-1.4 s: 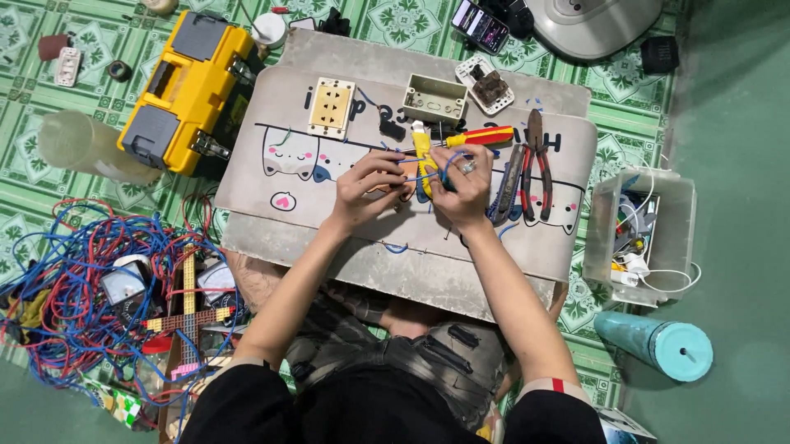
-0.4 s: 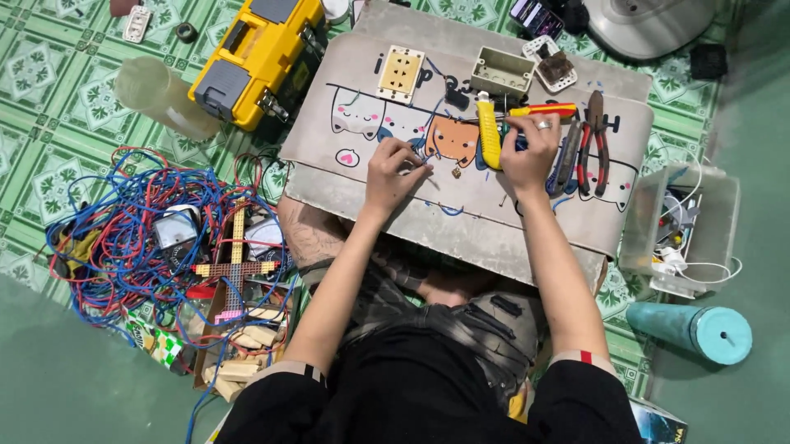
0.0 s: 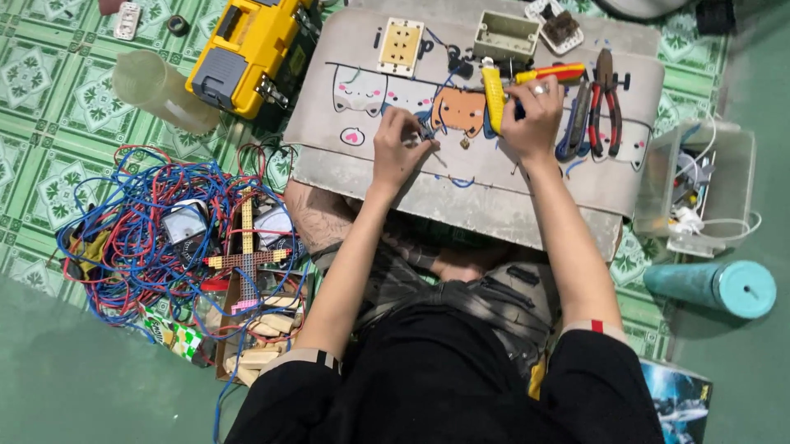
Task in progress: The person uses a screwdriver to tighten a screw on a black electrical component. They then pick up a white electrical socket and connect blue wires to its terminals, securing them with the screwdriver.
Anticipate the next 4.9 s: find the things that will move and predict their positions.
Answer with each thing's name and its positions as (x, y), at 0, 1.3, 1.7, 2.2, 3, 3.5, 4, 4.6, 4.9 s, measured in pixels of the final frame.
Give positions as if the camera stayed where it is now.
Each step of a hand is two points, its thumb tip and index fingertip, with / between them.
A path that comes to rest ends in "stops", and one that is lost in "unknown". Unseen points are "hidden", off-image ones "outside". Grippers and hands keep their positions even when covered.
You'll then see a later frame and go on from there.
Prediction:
black electrical component with blue wires: (420, 133) (429, 124) (429, 124) (425, 122) (482, 64) (481, 62) (486, 73) (490, 87) (493, 88)
left hand: (440, 140)/(418, 129) (445, 137)/(435, 101) (446, 138)/(435, 109) (440, 131)/(427, 103) (488, 83)/(481, 46) (482, 85)/(476, 51) (487, 90)/(483, 56) (494, 91)/(491, 63) (494, 99)/(492, 68)

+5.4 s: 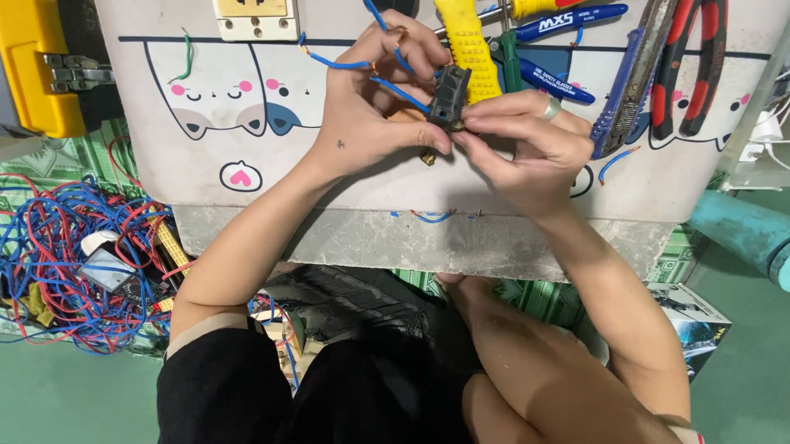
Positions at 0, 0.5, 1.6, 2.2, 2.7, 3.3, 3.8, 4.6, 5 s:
black electrical component with blue wires: (449, 96) (454, 107) (460, 116) (459, 129) (472, 114) (471, 113) (400, 61) outside outside
left hand: (455, 143)/(429, 79) (453, 151)/(455, 80) (459, 162)/(454, 86) (457, 160)/(442, 65) (464, 125)/(464, 95) (455, 118)/(466, 99) (380, 81)/(384, 47) (309, 27)/outside (340, 27)/(327, 3)
right hand: (452, 126)/(471, 122) (468, 124)/(482, 133) (456, 140)/(481, 147) (463, 137)/(472, 116) (474, 120)/(479, 106) (474, 123)/(477, 111) (501, 122)/(481, 120) (677, 34)/outside (581, 95)/(573, 67)

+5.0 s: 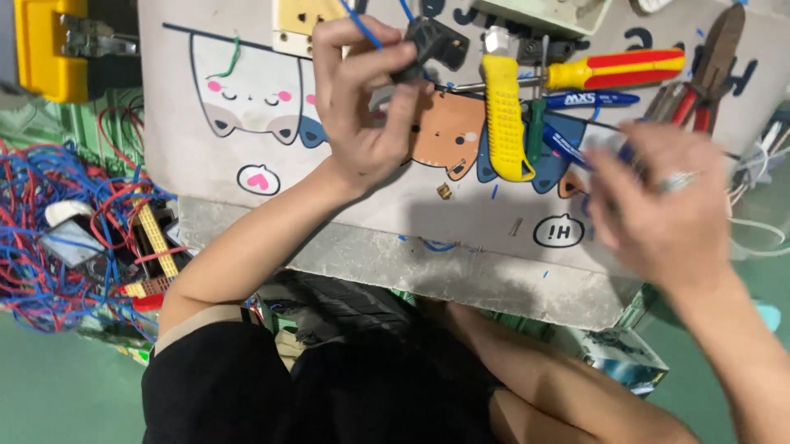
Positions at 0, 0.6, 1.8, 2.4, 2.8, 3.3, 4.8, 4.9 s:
black electrical component with blue wires: (417, 49) (451, 71) hidden hidden hidden (454, 89) (476, 119) (470, 115)
white socket plate with yellowed face: (302, 22) (302, 22) (302, 22) (325, 1) (336, 9) (511, 137) (512, 284) (496, 266)
left hand: (406, 74)/(407, 56) (441, 90)/(445, 73) outside outside outside (487, 158)/(452, 78) (468, 130)/(487, 94) (463, 124)/(482, 93)
right hand: (593, 164)/(593, 141) (571, 216)/(555, 209) (567, 211)/(559, 203) (567, 211)/(557, 203) (569, 211)/(561, 203) (570, 202)/(573, 192) (523, 261)/(524, 236) (500, 264)/(508, 218)

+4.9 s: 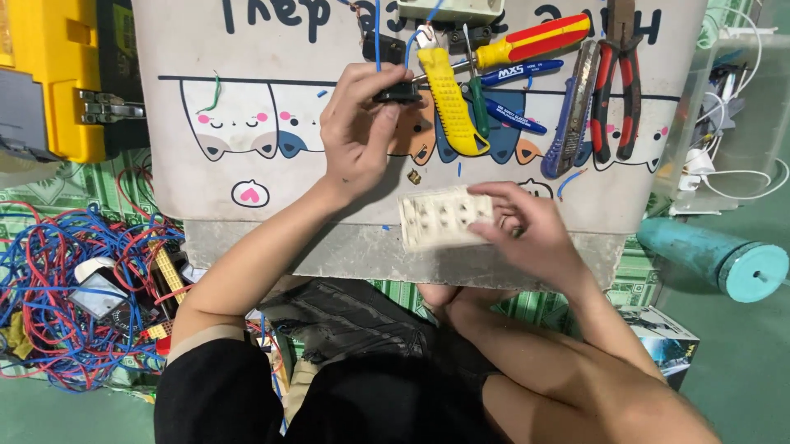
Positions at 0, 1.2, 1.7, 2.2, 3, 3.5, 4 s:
black electrical component with blue wires: (396, 92) (430, 136) (440, 158) (459, 186) (465, 178) (490, 174) (476, 184)
white socket plate with yellowed face: (447, 218) (439, 174) (432, 176) stops
left hand: (393, 102)/(400, 72) (428, 137)/(442, 120) (438, 158)/(452, 144) (458, 185)/(472, 182) (456, 176)/(471, 168) (417, 126)/(440, 129) (396, 107)/(413, 108)
right hand: (474, 237)/(472, 193) (468, 188)/(473, 171) (510, 182)/(509, 180) (453, 192)/(473, 180) (455, 173)/(466, 163) (477, 176)/(497, 166) (463, 198)/(485, 186)

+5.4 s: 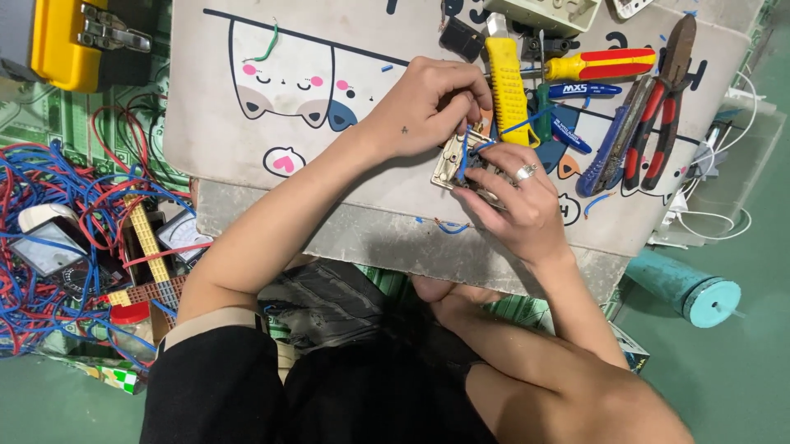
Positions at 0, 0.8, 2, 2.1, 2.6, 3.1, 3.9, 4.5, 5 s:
black electrical component with blue wires: (476, 154) (477, 170) (471, 164) (469, 163) (466, 162) (473, 160) (478, 163) (470, 159) (471, 160)
left hand: (462, 96)/(481, 115) (472, 105)/(487, 118) (451, 173)/(471, 149) (450, 174)/(466, 149) (456, 181)/(468, 145) (459, 172)/(483, 143) (460, 176)/(492, 145) stops
right hand: (455, 188)/(472, 172) (471, 183)/(479, 173) (463, 183)/(479, 170) (464, 183)/(479, 170) (465, 178)/(474, 162) (459, 174)/(481, 163) (467, 177)/(481, 167) stops

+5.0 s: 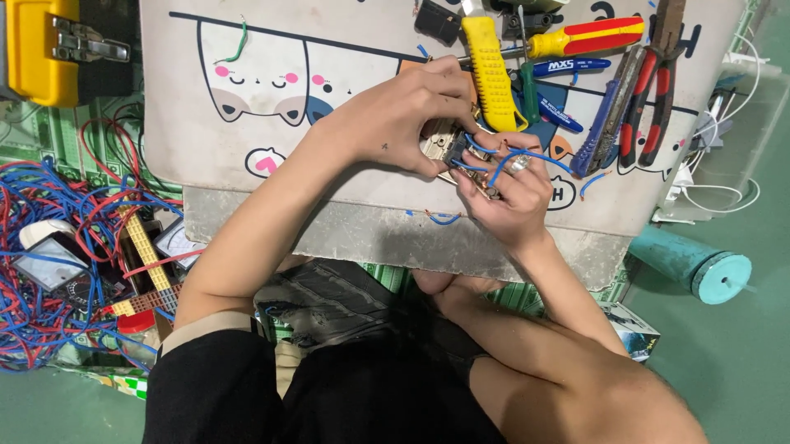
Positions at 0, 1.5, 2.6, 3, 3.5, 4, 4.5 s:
black electrical component with blue wires: (458, 149) (530, 181) (506, 177) (498, 178) (505, 175) (507, 174) (512, 180)
white socket plate with yellowed face: (454, 154) (525, 178) (519, 184) (514, 184) (524, 184) (517, 180) (533, 195)
left hand: (442, 166)/(473, 135) (517, 217)/(547, 144) (500, 192)/(521, 157) (487, 188)/(515, 160) (497, 203)/(513, 157) (504, 209)/(514, 157) (513, 203)/(526, 164)
right hand: (457, 168)/(469, 156) (517, 195)/(551, 162) (507, 192)/(538, 159) (536, 193)/(535, 168) (538, 205)/(550, 165) (479, 213)/(524, 158) (497, 219)/(579, 173)

